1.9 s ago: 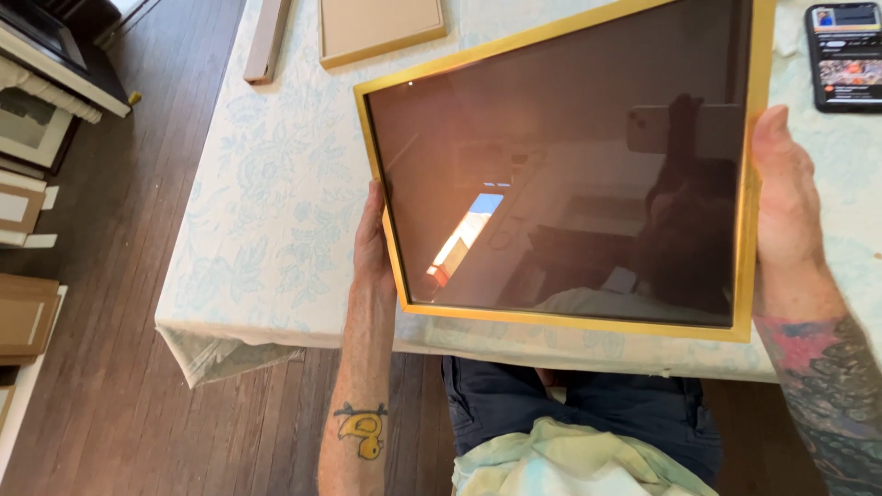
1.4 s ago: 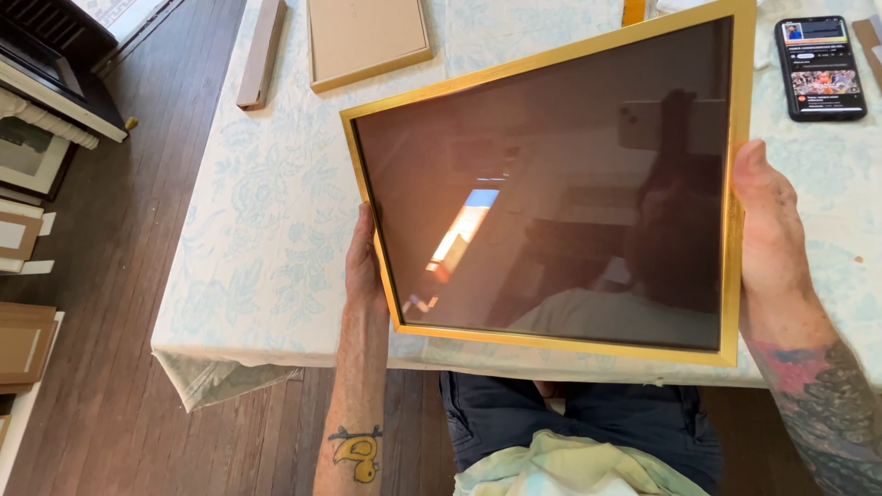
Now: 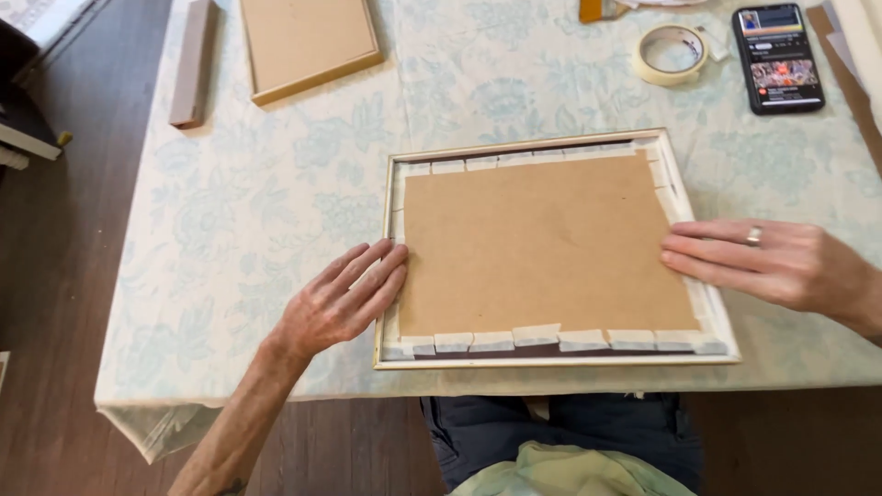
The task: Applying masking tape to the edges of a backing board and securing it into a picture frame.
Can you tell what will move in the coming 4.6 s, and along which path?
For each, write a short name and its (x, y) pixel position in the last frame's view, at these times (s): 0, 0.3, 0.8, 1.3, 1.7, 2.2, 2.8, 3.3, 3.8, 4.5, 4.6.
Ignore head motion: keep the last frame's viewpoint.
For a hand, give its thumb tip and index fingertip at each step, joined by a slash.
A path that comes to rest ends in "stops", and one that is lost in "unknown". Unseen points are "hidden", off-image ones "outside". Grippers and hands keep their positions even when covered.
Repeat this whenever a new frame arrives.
gold picture frame with brown backing board: (540, 248) (541, 236) (555, 233) stops
roll of masking tape: (671, 54) (671, 54) (671, 54) (671, 54) (670, 41) (581, 105) (526, 129) (479, 123) (469, 127) (532, 154) (527, 153)
left hand: (395, 285)/(405, 268) (411, 272)/(424, 255) (422, 264)/(440, 257) (430, 273)/(428, 270) (459, 272)/(487, 246) (558, 202)/(536, 140) (499, 168)/(509, 141) (423, 126)/(447, 156) (436, 139)/(443, 152) (430, 157)/(425, 169) (428, 155)/(421, 166)
right hand: (717, 260)/(668, 260) (699, 236)/(656, 240) (699, 244)/(662, 240) (692, 244)/(667, 245) (670, 86)/(673, 48) (601, 107)/(611, 58) (533, 185)/(506, 110) (479, 150)/(461, 123) (472, 127)/(448, 119) (482, 153)/(507, 152) (472, 155)/(499, 153)

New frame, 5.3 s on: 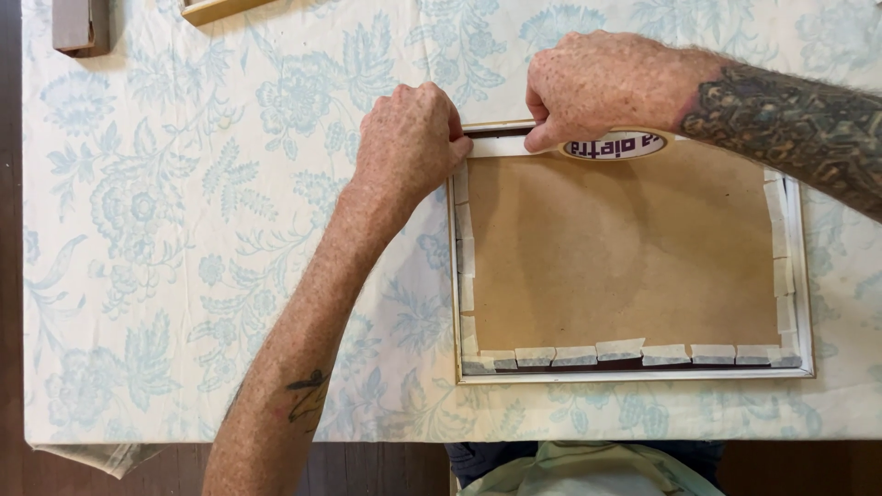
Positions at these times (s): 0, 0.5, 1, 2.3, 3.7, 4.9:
left hand: (454, 143)/(452, 145) (455, 138)/(445, 131) (455, 137)/(442, 126) (450, 137)/(444, 124) (456, 137)/(444, 128) (553, 222)/(495, 147)
right hand: (532, 147)/(555, 137) (529, 144)/(557, 128) (530, 143)/(551, 123) (532, 144)/(554, 121) (530, 145)/(550, 108) (536, 142)/(552, 105)

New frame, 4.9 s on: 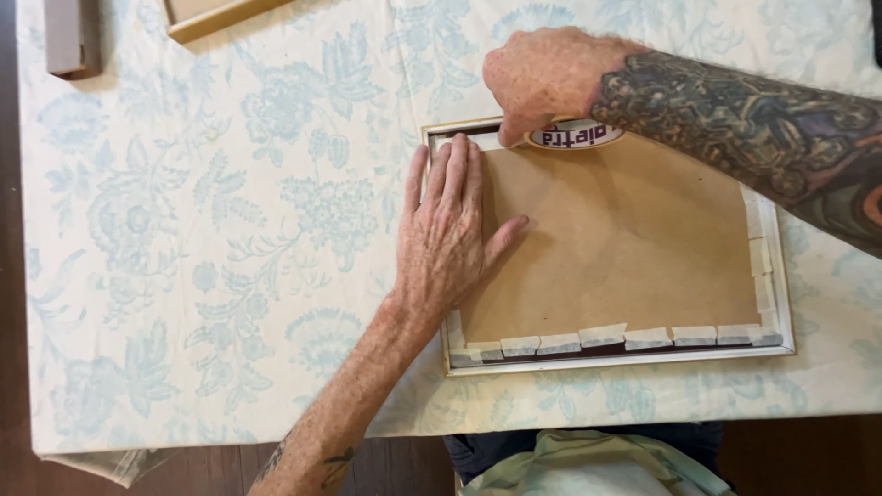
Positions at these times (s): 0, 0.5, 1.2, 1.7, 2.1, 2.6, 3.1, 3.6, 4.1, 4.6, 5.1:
roll of masking tape: (576, 134) (580, 134) (704, 104) (838, 113) (829, 110) (795, 126) hidden hidden hidden hidden hidden
left hand: (528, 216)/(468, 146) (542, 209)/(473, 142) (534, 204)/(484, 134) (532, 203)/(485, 135) (530, 203)/(484, 136) (529, 205)/(484, 136) (530, 204)/(483, 137) (529, 204)/(485, 136) (533, 199)/(483, 132) (613, 195)/(543, 129) (739, 174)/(722, 102)
right hand: (510, 139)/(524, 103) (498, 129)/(553, 124) (626, 95)/(626, 95) (731, 98)/(761, 112) (716, 110)/(767, 112) (718, 115)/(759, 112) (720, 118)/(762, 113) (719, 119)/(758, 111) (713, 116)/(742, 107) (709, 118)/(741, 111) (704, 113)/(734, 106)

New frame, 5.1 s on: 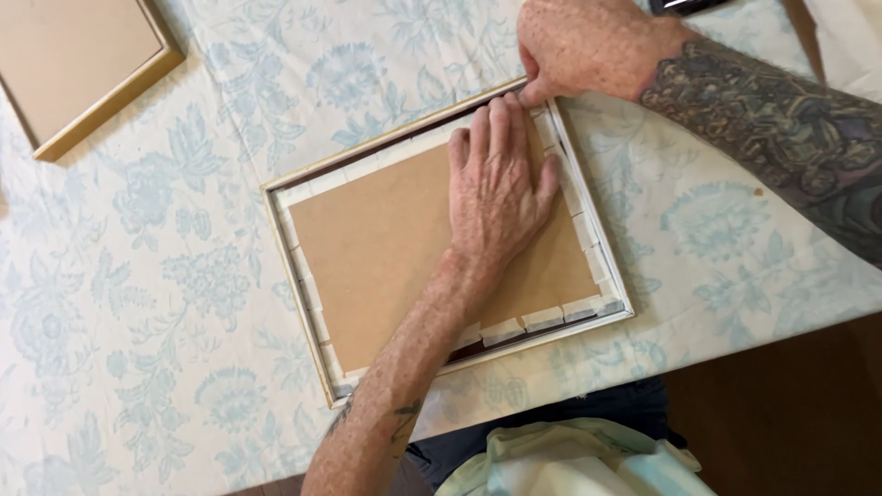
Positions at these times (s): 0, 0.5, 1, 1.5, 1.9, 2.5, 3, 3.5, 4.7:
gold picture frame with brown backing board: (438, 234) (438, 234) (438, 234) (438, 234) (438, 234) (438, 234) (438, 234) (436, 246) (433, 262)
roll of masking tape: hidden hidden hidden (641, 102) (687, 122) (687, 133) stops
left hand: (551, 157)/(511, 98) (548, 159)/(508, 102) (545, 158)/(514, 104) (545, 160)/(515, 95) (555, 170)/(520, 99) (529, 186)/(514, 119) (425, 215)/(386, 153) (361, 234)/(300, 187) (349, 357)/(340, 317)
right hand: (520, 104)/(545, 90) (528, 99)/(540, 86) (531, 93)/(538, 89) (585, 99)/(601, 87) (609, 145)/(616, 111) (521, 172)/(489, 110) (524, 173)/(495, 108) (523, 167)/(502, 118) (342, 175)/(305, 155)

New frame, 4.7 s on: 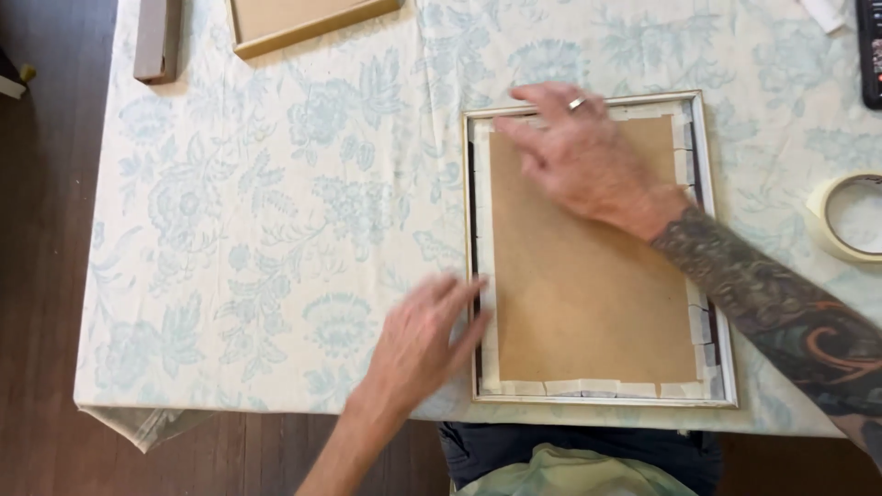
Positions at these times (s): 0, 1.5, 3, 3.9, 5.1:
gold picture frame with brown backing board: (590, 251) (604, 271) stops
roll of masking tape: (854, 216) (786, 185) (689, 140) (657, 143) (654, 141)
left hand: (488, 311)/(489, 273) (569, 136)/(571, 103) (504, 139)/(506, 137) (487, 143)/(483, 114) (488, 144)/(485, 113)
right hand: (530, 147)/(503, 119) (794, 215)/(771, 143) (593, 133)/(637, 132) (572, 140)/(610, 123) (570, 142)/(613, 127)

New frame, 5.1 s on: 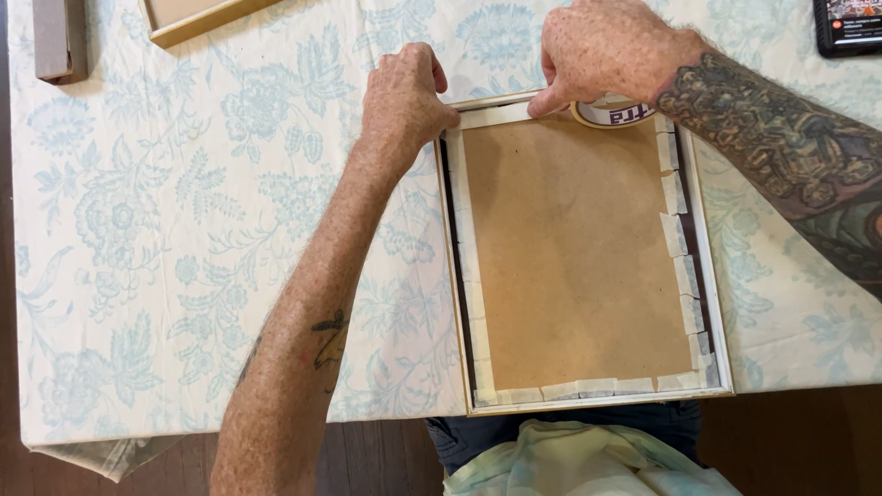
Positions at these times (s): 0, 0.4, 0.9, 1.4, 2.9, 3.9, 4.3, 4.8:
roll of masking tape: (616, 106) (614, 105) (614, 108) (639, 97) (765, 75) (751, 85) (760, 78) (748, 84)
left hand: (444, 123)/(437, 90) (426, 119)/(443, 95) (444, 148)/(455, 133) (458, 162)/(458, 123) (460, 159)/(461, 125) stops
right hand: (530, 114)/(573, 95) (529, 114)/(576, 96) (530, 112)/(564, 91) (567, 84)/(559, 90) (657, 85)/(690, 88) (651, 97)/(689, 92) stops

